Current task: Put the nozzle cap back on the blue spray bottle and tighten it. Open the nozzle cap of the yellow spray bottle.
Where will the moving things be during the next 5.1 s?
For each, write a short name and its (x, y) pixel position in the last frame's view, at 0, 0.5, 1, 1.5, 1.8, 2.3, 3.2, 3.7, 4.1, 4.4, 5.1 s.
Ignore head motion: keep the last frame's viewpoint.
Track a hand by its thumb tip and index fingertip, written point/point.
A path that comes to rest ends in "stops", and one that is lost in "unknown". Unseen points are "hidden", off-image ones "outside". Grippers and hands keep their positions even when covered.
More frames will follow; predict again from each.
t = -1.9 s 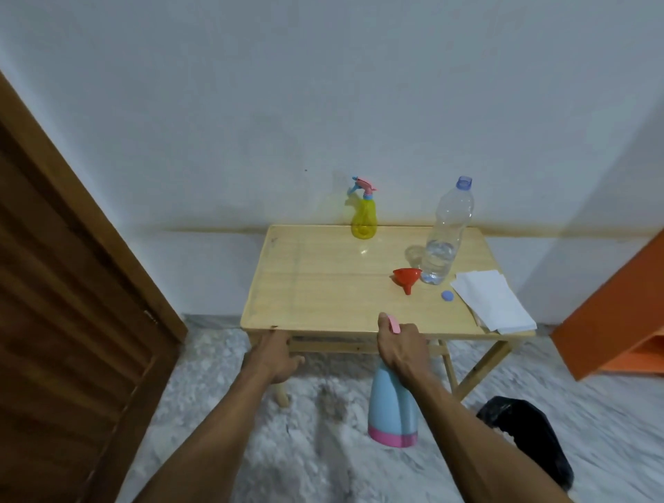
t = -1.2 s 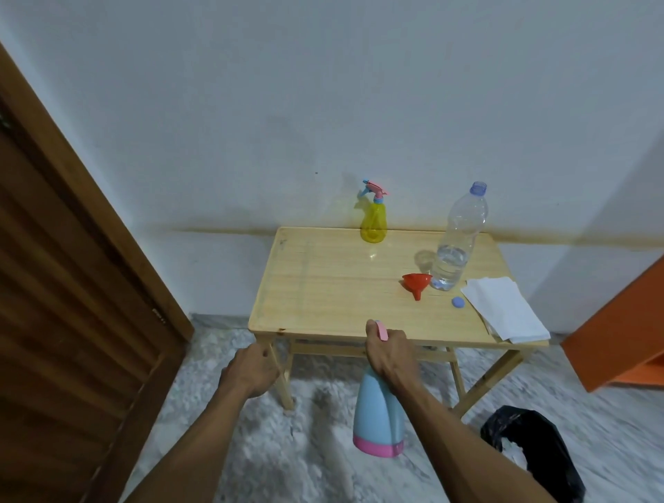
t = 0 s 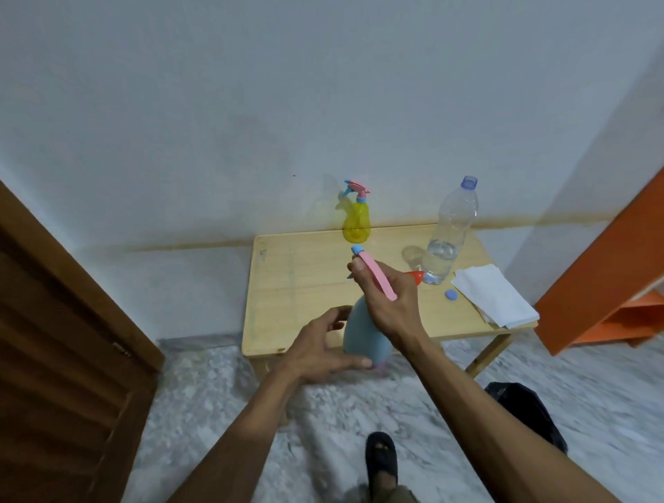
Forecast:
blue spray bottle: (365, 328) (343, 253) (326, 221) (309, 223) stops
yellow spray bottle: (357, 224) (357, 224) (357, 224) (357, 224) (357, 224) (357, 224) (362, 225) (367, 230) (364, 244) (368, 256) (377, 242)
pink and blue spray nozzle with tube: (357, 189) (357, 189) (357, 189) (357, 189) (357, 189) (357, 189) (361, 178) (361, 166) (358, 171) (364, 179) (392, 160)
left hand: (371, 362)/(355, 309) (350, 271)/(336, 242) (340, 224)/(317, 215) (319, 228)/(303, 219) (319, 229)/(303, 221) (320, 244)/(305, 242) (373, 211)/(354, 208) (372, 205)/(365, 204) (369, 220)/(356, 212) (374, 232)/(362, 221) (384, 218)/(369, 208)
right hand: (359, 259)/(356, 281) (337, 218)/(339, 209) (326, 194)/(326, 191) (308, 203)/(310, 199) (308, 205)/(309, 200) (341, 203)/(350, 197) (361, 183)/(365, 185) (362, 180)/(365, 180) (362, 187)/(364, 186) (367, 198)/(372, 194) (380, 176)/(374, 181)

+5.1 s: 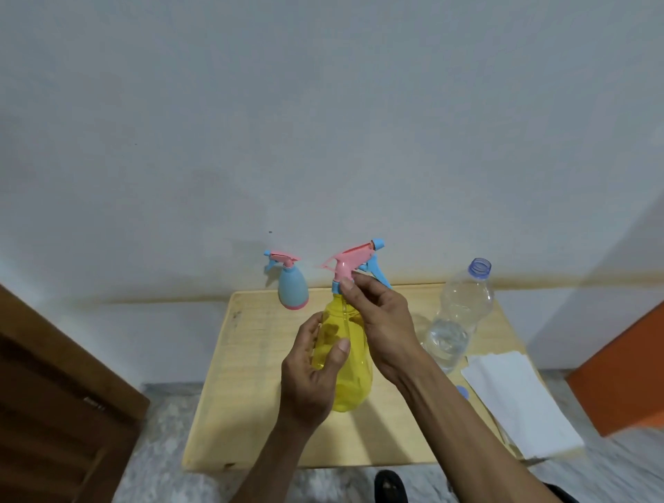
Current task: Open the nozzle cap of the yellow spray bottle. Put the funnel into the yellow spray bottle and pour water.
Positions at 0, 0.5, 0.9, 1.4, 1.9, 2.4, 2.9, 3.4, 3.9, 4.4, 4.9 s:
yellow spray bottle: (344, 353) (330, 351) (318, 361) (279, 383) (312, 375) (325, 378) (330, 381) (328, 381) (328, 378) (326, 386) (327, 385)
pink and blue spray nozzle with tube: (355, 259) (332, 264) (321, 272) (395, 247) (352, 332) (348, 337) (347, 343) (353, 354) stops
red funnel: (411, 368) (411, 368) (411, 368) (411, 368) (411, 368) (411, 368) (411, 368) (401, 368) (343, 319) (326, 343) (327, 348)
left hand: (342, 340)/(329, 313) (336, 343)/(322, 313) (324, 358)/(309, 327) (282, 388)/(265, 353) (325, 381)/(301, 357) (340, 380)/(316, 357) (344, 378)/(319, 358) (340, 386)/(317, 360) (341, 383)/(317, 359) (339, 386)/(317, 361) (343, 390)/(307, 343)
right hand: (338, 280)/(336, 278) (330, 279)/(336, 271) (326, 283)/(329, 277) (404, 258)/(401, 260) (358, 340)/(361, 346) (356, 339)/(359, 344) (360, 337)/(362, 334) (391, 369)/(409, 362) (349, 331)/(354, 322) (334, 365)/(336, 343) (368, 353)/(376, 323)

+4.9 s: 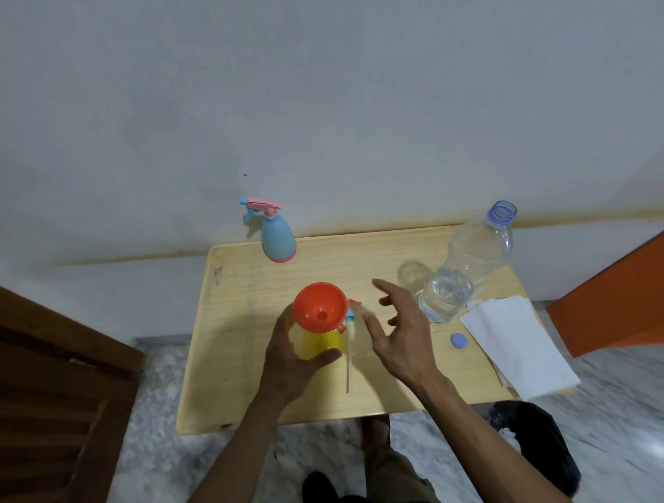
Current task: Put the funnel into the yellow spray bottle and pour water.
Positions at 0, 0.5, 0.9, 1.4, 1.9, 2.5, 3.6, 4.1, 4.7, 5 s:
clear plastic water bottle: (468, 263) (468, 263) (462, 262) (410, 266) (422, 301) (428, 309) (439, 303) stops
left hand: (341, 353)/(297, 304) (360, 323)/(300, 285) (351, 318)/(299, 286) (345, 322)/(302, 285) (344, 326)/(305, 285) stops
right hand: (366, 313)/(375, 280) (441, 254)/(528, 244) (435, 258)/(493, 236) (385, 289)/(406, 211) (395, 319)/(377, 257) (407, 324)/(379, 270) (413, 317)/(382, 268) (414, 317)/(382, 268) (416, 318)/(384, 270) (411, 321)/(382, 270)

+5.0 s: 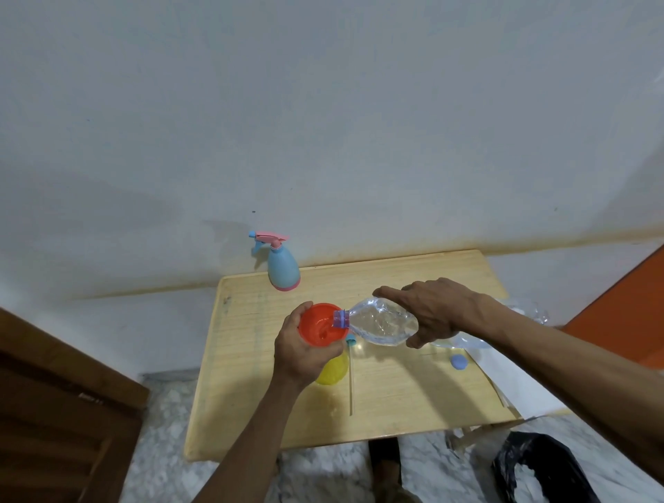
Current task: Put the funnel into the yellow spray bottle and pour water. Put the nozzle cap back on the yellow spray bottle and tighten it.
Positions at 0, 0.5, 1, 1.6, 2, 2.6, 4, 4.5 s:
pink and blue spray nozzle with tube: (351, 340) (351, 340) (351, 340) (351, 340) (351, 340) (351, 340) (351, 340) (339, 325)
red funnel: (323, 325) (323, 325) (322, 324) (322, 326) (320, 320) (396, 335) (377, 343) (398, 346)
clear plastic water bottle: (433, 323) (417, 324) (439, 285) (450, 288) stops
left hand: (347, 345)/(312, 306) (346, 345)/(311, 308) (346, 343)/(307, 306) (358, 339)/(308, 313) (356, 329)/(303, 309) (423, 347)/(393, 324) (304, 370)/(292, 332) (345, 365)/(317, 338)
right hand: (407, 338)/(378, 291) (388, 327)/(398, 267) (416, 286)/(459, 249) (432, 292)/(474, 261) (433, 291)/(474, 261) (433, 292)/(475, 261) (371, 336)/(374, 336) (338, 328)/(357, 325)

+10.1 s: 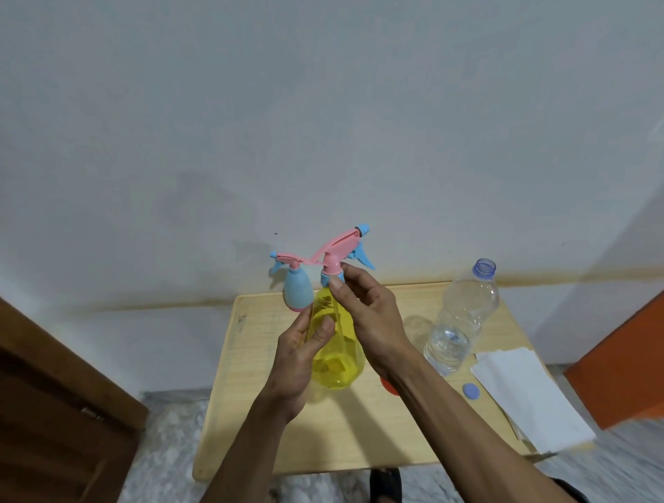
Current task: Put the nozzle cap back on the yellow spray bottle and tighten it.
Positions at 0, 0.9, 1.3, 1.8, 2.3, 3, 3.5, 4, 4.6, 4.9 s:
yellow spray bottle: (336, 340) (335, 342) (333, 339) (337, 355) (361, 420) outside outside outside outside outside
pink and blue spray nozzle with tube: (343, 248) (344, 252) (340, 251) (350, 266) (372, 317) outside outside outside outside outside
left hand: (338, 319)/(335, 298) (336, 319)/(334, 299) (332, 315)/(329, 295) (330, 332)/(334, 310) (354, 410)/(347, 370) outside outside outside outside outside
right hand: (331, 280)/(328, 269) (332, 273)/(320, 271) (327, 273)/(321, 270) (326, 297)/(368, 260) (354, 337)/(382, 302) outside outside outside outside outside

